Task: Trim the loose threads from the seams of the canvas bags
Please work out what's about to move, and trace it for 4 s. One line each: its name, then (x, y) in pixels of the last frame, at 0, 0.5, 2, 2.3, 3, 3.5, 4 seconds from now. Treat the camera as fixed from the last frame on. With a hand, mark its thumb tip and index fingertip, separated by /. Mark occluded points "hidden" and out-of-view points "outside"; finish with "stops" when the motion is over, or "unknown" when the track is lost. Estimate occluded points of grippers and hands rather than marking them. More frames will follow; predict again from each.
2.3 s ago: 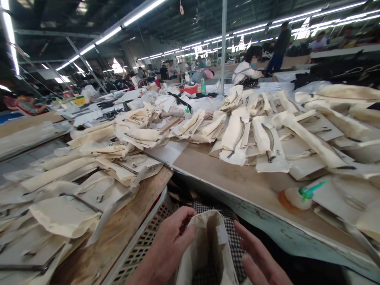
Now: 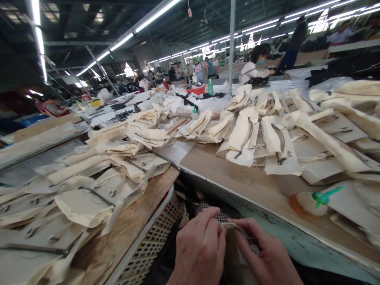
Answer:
cream canvas bag: (232, 255) (231, 252) (237, 253) (237, 253) (237, 253) (230, 249) (225, 250)
left hand: (217, 228)/(222, 235) (214, 228)/(221, 238) (220, 229)/(231, 236) (221, 230)/(232, 236) (220, 232)/(234, 236) (215, 226)/(221, 224) (214, 228)/(218, 233)
right hand: (237, 236)/(232, 230) (233, 227)/(230, 225) (231, 226)/(236, 237) (233, 225)/(235, 235) (233, 228)/(230, 233) (231, 222)/(233, 230) (228, 224)/(227, 229)

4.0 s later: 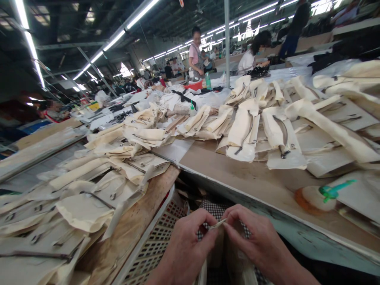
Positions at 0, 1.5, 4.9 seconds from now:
cream canvas bag: (227, 253) (221, 260) (251, 280)
left hand: (215, 231)/(218, 236) (224, 228)/(228, 233) (228, 270)/(233, 272)
right hand: (228, 226)/(228, 231) (234, 233)/(221, 227) (256, 250)/(258, 250)

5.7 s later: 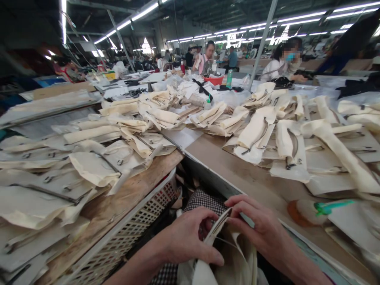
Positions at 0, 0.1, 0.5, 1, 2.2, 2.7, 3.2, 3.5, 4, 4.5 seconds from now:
cream canvas bag: (227, 252) (225, 252) (221, 247) (220, 249) (223, 251) (228, 251) (228, 245) (229, 244) (227, 242) (226, 238)
left hand: (224, 267)/(221, 227) (221, 267)/(218, 227) (208, 241)/(213, 231) (202, 237)/(206, 235) (202, 230)/(203, 235) (209, 229)/(207, 241) (217, 227)/(216, 226) (218, 224)/(219, 224) (214, 217)/(211, 227) (217, 213)/(217, 220)
right hand: (235, 216)/(235, 224) (232, 215)/(233, 223) (229, 208)/(229, 215) (224, 206)/(227, 213) (237, 231)/(240, 242) (237, 217)/(236, 225) (238, 212)/(239, 220) (240, 212)/(242, 219) (234, 206)/(238, 214) (228, 206)/(234, 215)

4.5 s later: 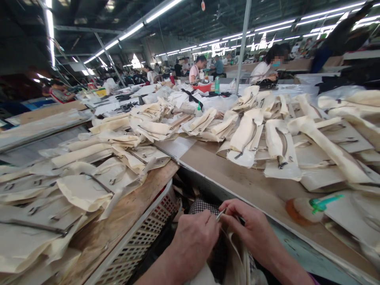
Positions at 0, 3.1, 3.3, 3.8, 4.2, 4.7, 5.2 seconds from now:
cream canvas bag: (226, 253) hidden hidden (225, 247) stops

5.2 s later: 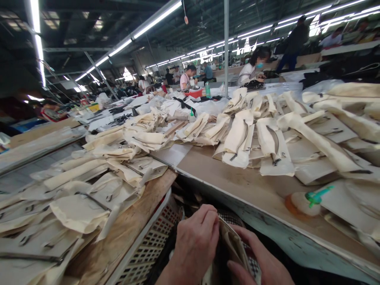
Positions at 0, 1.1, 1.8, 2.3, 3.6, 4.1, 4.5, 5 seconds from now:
cream canvas bag: (227, 253) (231, 250) (226, 254) (225, 252) outside (206, 273) (210, 280) (222, 284)
left hand: (214, 221)/(220, 225) (216, 222)/(222, 230) (215, 217)/(214, 219) (210, 222)/(209, 213) (187, 242)/(192, 256) (184, 226)/(192, 213) (203, 240)/(219, 243) (226, 244)/(223, 246)

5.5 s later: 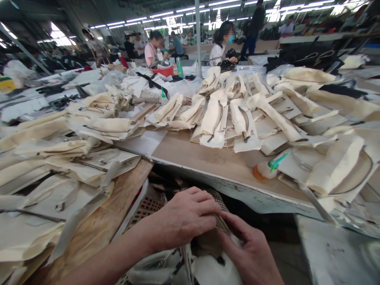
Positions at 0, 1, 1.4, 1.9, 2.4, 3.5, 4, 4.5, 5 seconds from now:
cream canvas bag: (208, 252) (207, 252) (204, 248) (207, 244) (206, 239) (208, 236) (217, 241) (208, 233) (203, 241)
left hand: (214, 224)/(213, 229) (216, 213)/(217, 216) (209, 214)/(210, 217) (210, 210)/(210, 215) (210, 206)/(210, 212) (207, 204)/(209, 208) (208, 205)/(213, 205) (193, 210)/(199, 200) (189, 220)/(194, 211)
right hand: (218, 230)/(215, 215) (222, 228)/(212, 224) (221, 226)/(212, 231) (221, 222)/(213, 230) (219, 219)/(212, 228) (214, 211)/(213, 220) (228, 211)/(217, 224) (212, 207)/(206, 214) (214, 215)/(209, 222)

